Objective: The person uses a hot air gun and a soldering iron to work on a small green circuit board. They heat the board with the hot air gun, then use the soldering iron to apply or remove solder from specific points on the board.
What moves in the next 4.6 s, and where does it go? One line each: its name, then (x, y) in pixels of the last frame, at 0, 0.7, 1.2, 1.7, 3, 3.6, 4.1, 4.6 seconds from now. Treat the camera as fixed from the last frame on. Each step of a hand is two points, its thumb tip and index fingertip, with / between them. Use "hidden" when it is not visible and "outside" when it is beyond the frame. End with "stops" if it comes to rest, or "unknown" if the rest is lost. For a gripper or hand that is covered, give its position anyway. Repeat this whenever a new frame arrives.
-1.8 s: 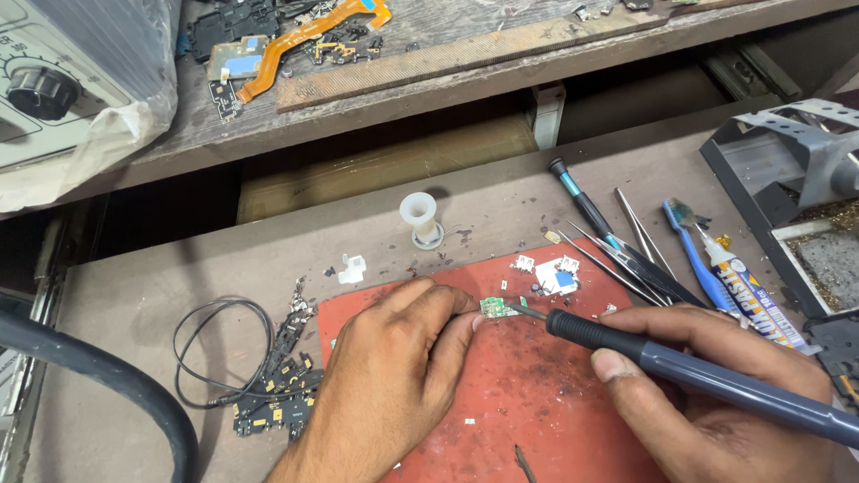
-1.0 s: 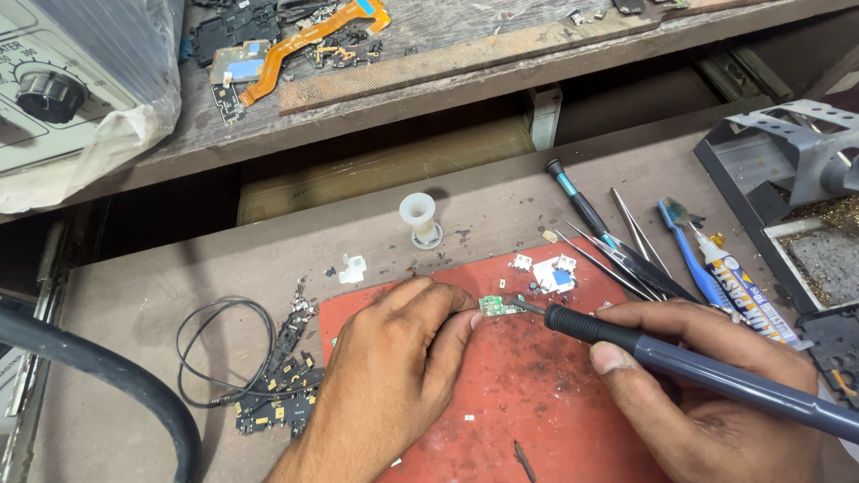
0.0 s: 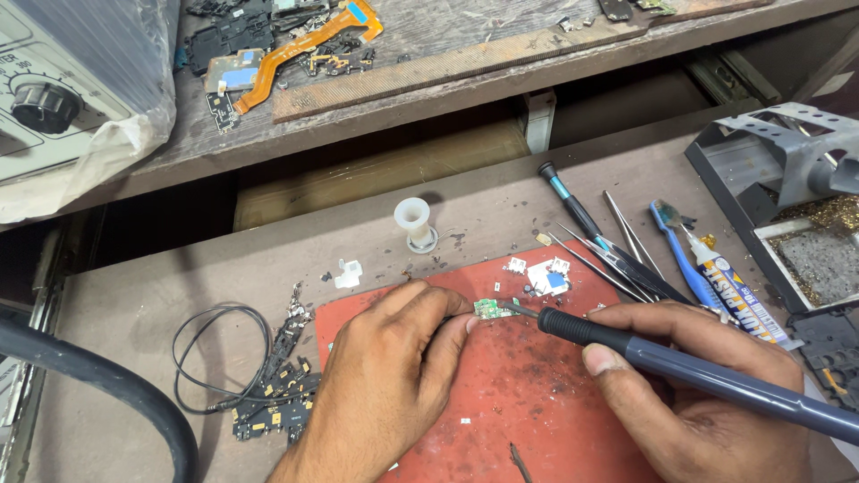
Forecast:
right hand: (598, 354)/(601, 319) (598, 373)/(599, 334) (598, 373)/(599, 333) (597, 369)/(599, 332) (601, 367)/(605, 329) (602, 366)/(604, 329) (597, 374)/(598, 333) (597, 373)/(598, 332)

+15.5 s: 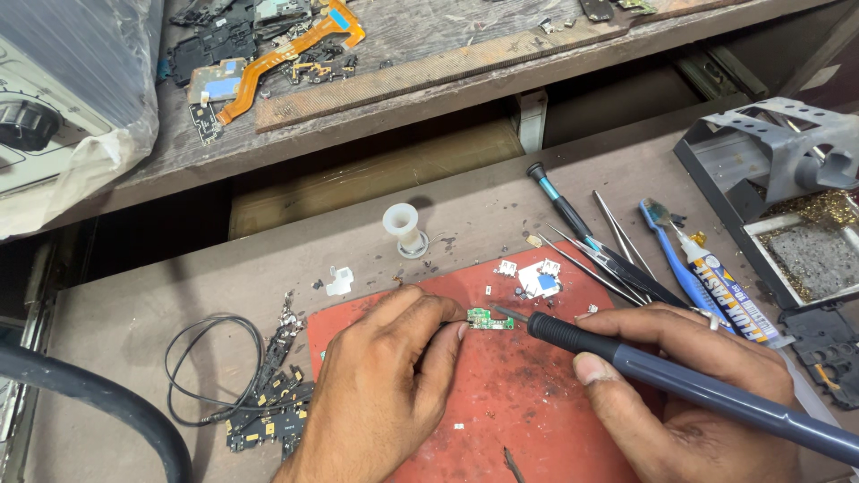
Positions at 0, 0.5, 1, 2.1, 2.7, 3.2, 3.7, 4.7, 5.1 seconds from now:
blue-grey soldering iron with black grip: (655, 370) (655, 371) (663, 367) (600, 389) (650, 387) (655, 395) stops
right hand: (590, 366)/(593, 327) (591, 367)/(593, 327) (590, 348)/(591, 302) (548, 366)/(535, 332) (594, 369)/(598, 321) (598, 381)/(597, 347) stops

